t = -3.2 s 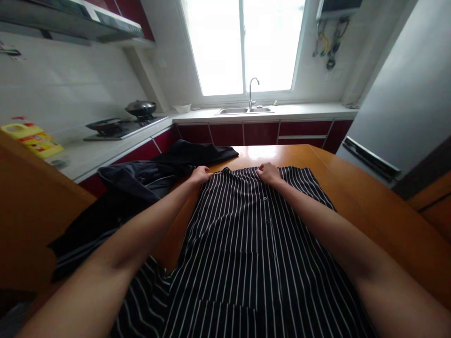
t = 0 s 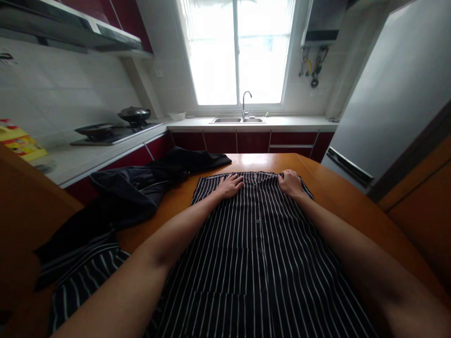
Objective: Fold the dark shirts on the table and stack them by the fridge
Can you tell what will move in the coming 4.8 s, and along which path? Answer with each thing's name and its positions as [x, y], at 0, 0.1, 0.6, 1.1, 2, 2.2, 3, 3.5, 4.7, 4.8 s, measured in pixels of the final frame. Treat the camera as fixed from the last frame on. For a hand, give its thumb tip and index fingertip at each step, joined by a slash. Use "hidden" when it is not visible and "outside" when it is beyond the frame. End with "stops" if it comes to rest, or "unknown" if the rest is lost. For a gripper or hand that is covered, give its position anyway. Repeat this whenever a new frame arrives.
right hand: [278, 176]/[280, 174] [274, 171]/[275, 171] [266, 178]/[270, 176] [262, 169]/[264, 166] [273, 179]/[275, 171] [297, 178]/[302, 177] [292, 174]/[295, 171] [290, 177]/[297, 172] [260, 182]/[257, 175] [259, 182]/[256, 175]

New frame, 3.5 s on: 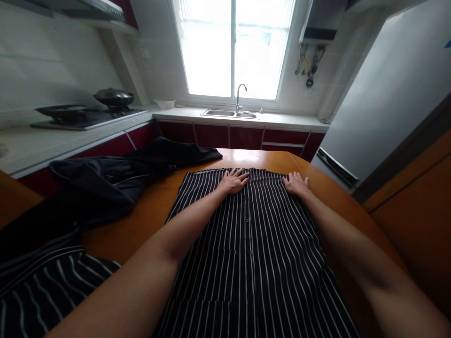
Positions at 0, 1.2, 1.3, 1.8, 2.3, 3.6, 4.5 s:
black shirt with white stripes: [242, 239] [244, 240] [244, 241] [245, 241] [244, 242] [238, 248] [241, 296]
left hand: [249, 179]/[249, 173] [241, 171]/[240, 169] [242, 172]/[240, 170] [239, 169]/[240, 164] [250, 181]/[252, 174] [220, 217]/[223, 202] outside/[216, 316]
right hand: [282, 176]/[289, 171] [251, 180]/[248, 172] [251, 180]/[248, 172] [250, 180]/[248, 171] [252, 180]/[250, 173] [263, 217]/[263, 202] [365, 309]/[348, 289]

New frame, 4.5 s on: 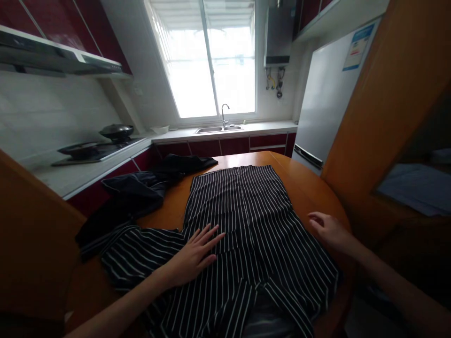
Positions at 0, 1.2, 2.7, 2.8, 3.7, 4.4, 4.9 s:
black shirt with white stripes: [240, 225] [232, 228] [232, 233] stops
left hand: [218, 258]/[227, 236] [275, 251]/[282, 239] [277, 250]/[282, 239] [277, 250]/[283, 240] [280, 251]/[277, 225] [277, 248]/[278, 229] [277, 248]/[277, 231]
right hand: [308, 221]/[303, 217] [287, 221]/[284, 216] [304, 254]/[298, 241] [305, 251]/[300, 243] [309, 230]/[304, 231] [322, 227]/[317, 228] [305, 233]/[304, 227]

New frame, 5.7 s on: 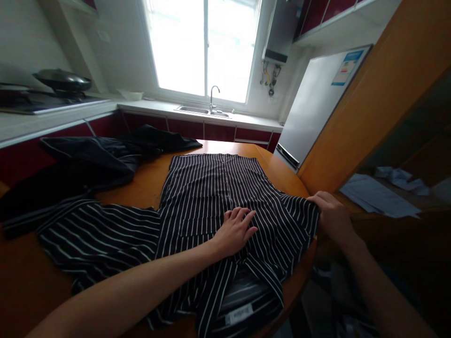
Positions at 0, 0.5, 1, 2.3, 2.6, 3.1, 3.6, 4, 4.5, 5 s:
left hand: [256, 229]/[257, 213] [257, 229]/[257, 215] [259, 232]/[258, 216] [258, 232]/[259, 218] [258, 232]/[258, 218] [259, 232]/[258, 218] [258, 233]/[260, 218] [264, 266]/[278, 254] [262, 288]/[278, 277] [263, 289]/[280, 278]
right hand: [314, 208]/[303, 206] [298, 211]/[295, 209] [284, 206]/[284, 204] unknown

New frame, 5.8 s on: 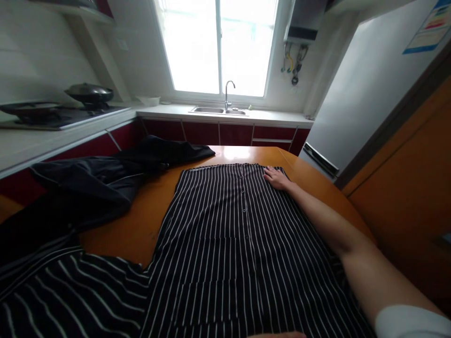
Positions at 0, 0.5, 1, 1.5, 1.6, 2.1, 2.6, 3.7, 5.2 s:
black shirt with white stripes: [240, 242] [243, 245] [240, 242] [240, 242] [240, 240] [242, 241] [239, 239] [241, 235] [255, 302]
right hand: [264, 175]/[265, 169] [225, 232]/[216, 211] [221, 267]/[208, 241] [222, 266]/[208, 241] [222, 266]/[208, 240] [227, 245]/[217, 240] [237, 185]/[237, 176] [250, 171]/[251, 165] outside

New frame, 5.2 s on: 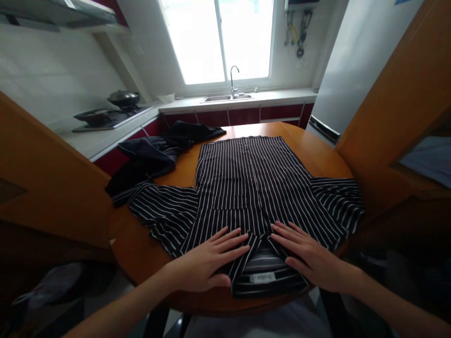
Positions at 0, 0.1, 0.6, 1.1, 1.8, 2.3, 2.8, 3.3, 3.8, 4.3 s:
black shirt with white stripes: [250, 190] [250, 192] [251, 195] [251, 197] [249, 197] [249, 198] [249, 200] [250, 196] stops
left hand: [233, 288]/[252, 249] [225, 282]/[247, 252] [235, 265]/[248, 255] [218, 272]/[235, 253] [205, 273]/[215, 264] [183, 253]/[188, 254] [216, 250]/[228, 234] [230, 259]/[236, 232] [310, 282]/[319, 268] [301, 284]/[312, 289]
right hand: [288, 263]/[270, 238] [297, 268]/[277, 243] [303, 264]/[287, 257] [314, 277]/[296, 260] [250, 301]/[240, 277] [239, 288]/[229, 296] [228, 308]/[222, 308] [314, 242]/[300, 232] [335, 253]/[312, 246] [327, 236]/[308, 226]

